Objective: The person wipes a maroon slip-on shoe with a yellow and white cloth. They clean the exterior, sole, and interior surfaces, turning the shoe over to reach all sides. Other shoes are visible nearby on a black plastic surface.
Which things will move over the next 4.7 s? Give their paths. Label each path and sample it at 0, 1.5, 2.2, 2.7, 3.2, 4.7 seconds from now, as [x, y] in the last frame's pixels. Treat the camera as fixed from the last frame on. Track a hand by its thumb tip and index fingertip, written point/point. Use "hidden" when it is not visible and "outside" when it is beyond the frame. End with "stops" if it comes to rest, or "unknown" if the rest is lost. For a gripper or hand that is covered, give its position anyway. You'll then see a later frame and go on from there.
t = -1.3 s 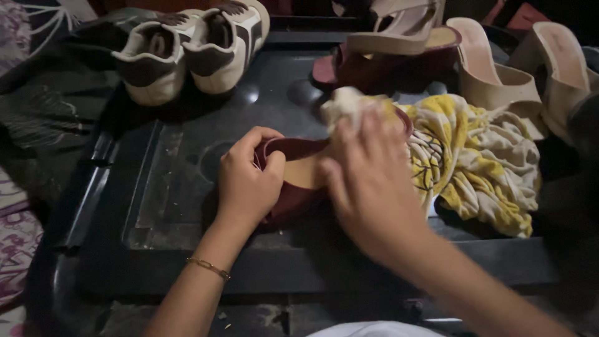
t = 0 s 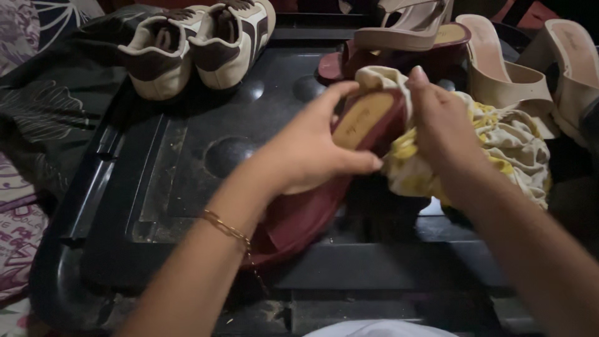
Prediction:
maroon heeled slip-on shoe: [323, 187] [358, 175] [346, 140] [243, 137] [339, 187] [338, 151]
yellow and white cloth: [477, 145] [437, 156] [484, 147] [449, 153] [446, 151] [455, 146]
left hand: [383, 164]/[369, 84] [425, 100]/[386, 29] [331, 22]/outside [155, 86]/[156, 92] [282, 158]/[252, 131] [285, 134]/[258, 123]
right hand: [417, 70]/[390, 92] [405, 82]/[386, 94] [361, 57]/[351, 47] [361, 189]/[351, 154] [338, 58]/[341, 37] [297, 167]/[285, 128]

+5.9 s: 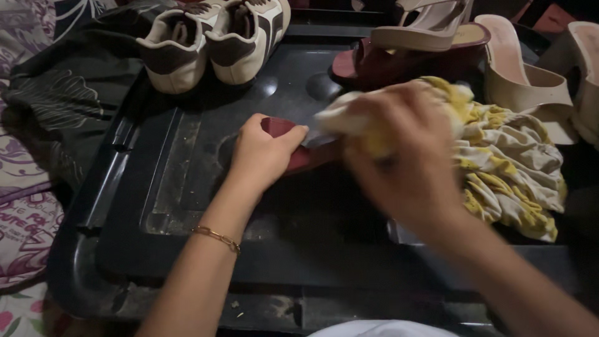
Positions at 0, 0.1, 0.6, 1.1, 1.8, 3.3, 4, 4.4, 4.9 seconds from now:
maroon heeled slip-on shoe: [332, 152] [346, 148] [347, 146] [340, 153] [345, 149] [344, 149] [350, 147] [349, 146] [352, 152]
yellow and white cloth: [473, 145] [508, 155] [508, 152] [485, 142] [470, 147] [464, 148] [508, 150] [472, 145] [498, 147]
left hand: [303, 129]/[281, 131] [303, 129]/[282, 131] [302, 129]/[285, 132] [302, 128]/[284, 132] [300, 128]/[283, 132] [300, 132]/[270, 116] [302, 135]/[274, 115] [301, 131]/[273, 113] [304, 139]/[269, 111]
right hand: [357, 146]/[359, 107] [403, 135]/[412, 94] [399, 133]/[389, 98] [388, 153]/[373, 119] [326, 152]/[320, 120] [316, 159]/[314, 132] [425, 123]/[434, 99] [311, 152]/[311, 126] [419, 115]/[423, 105]

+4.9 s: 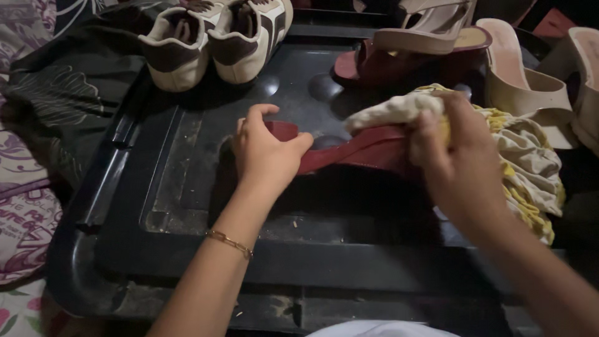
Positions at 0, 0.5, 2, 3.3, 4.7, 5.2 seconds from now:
maroon heeled slip-on shoe: [354, 153] [364, 152] [370, 94] [354, 143] [351, 137] [351, 138]
yellow and white cloth: [501, 150] [457, 138] [434, 136] [475, 158] [475, 176] [450, 179]
left hand: [306, 139]/[272, 111] [303, 138]/[283, 115] [309, 111]/[280, 104] [302, 120]/[264, 122] [286, 116]/[276, 133] [285, 116]/[279, 135]
right hand: [422, 117]/[426, 107] [463, 91]/[447, 96] [422, 105]/[392, 107] [450, 59]/[433, 47] [332, 156]/[319, 141] [451, 109]/[440, 89]

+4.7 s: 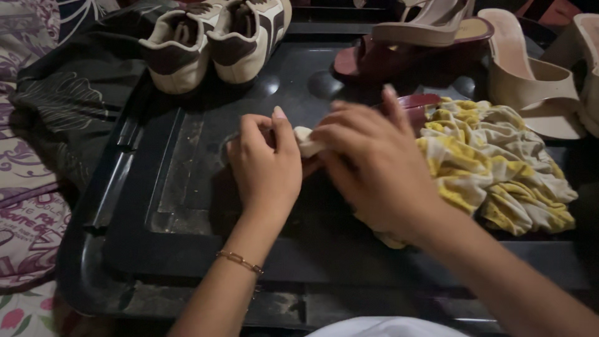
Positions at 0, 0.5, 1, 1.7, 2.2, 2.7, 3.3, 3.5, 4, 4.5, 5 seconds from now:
maroon heeled slip-on shoe: [351, 133] [351, 134] [334, 144] [349, 130] [346, 130] [356, 112] [331, 124] [332, 124] [328, 131] [335, 124] [325, 134]
yellow and white cloth: [477, 168] [452, 172] [475, 168] [472, 163] [480, 171] [466, 169] [480, 163] [468, 160] [464, 165] [473, 162] [468, 165]
left hand: [285, 114]/[276, 131] [284, 114]/[279, 133] [284, 113]/[278, 131] [286, 116]/[279, 133] [282, 112]/[276, 130] [280, 112]/[271, 101] [273, 113]/[273, 112] stops
right hand: [332, 153]/[319, 138] [452, 101]/[440, 81] [358, 130]/[359, 109] [331, 138]/[324, 120] [399, 101]/[392, 83] [315, 149]/[302, 128] [397, 97]/[392, 67] [372, 97]/[366, 68] [337, 134]/[317, 110] [371, 87]/[363, 75] [338, 141]/[315, 109]

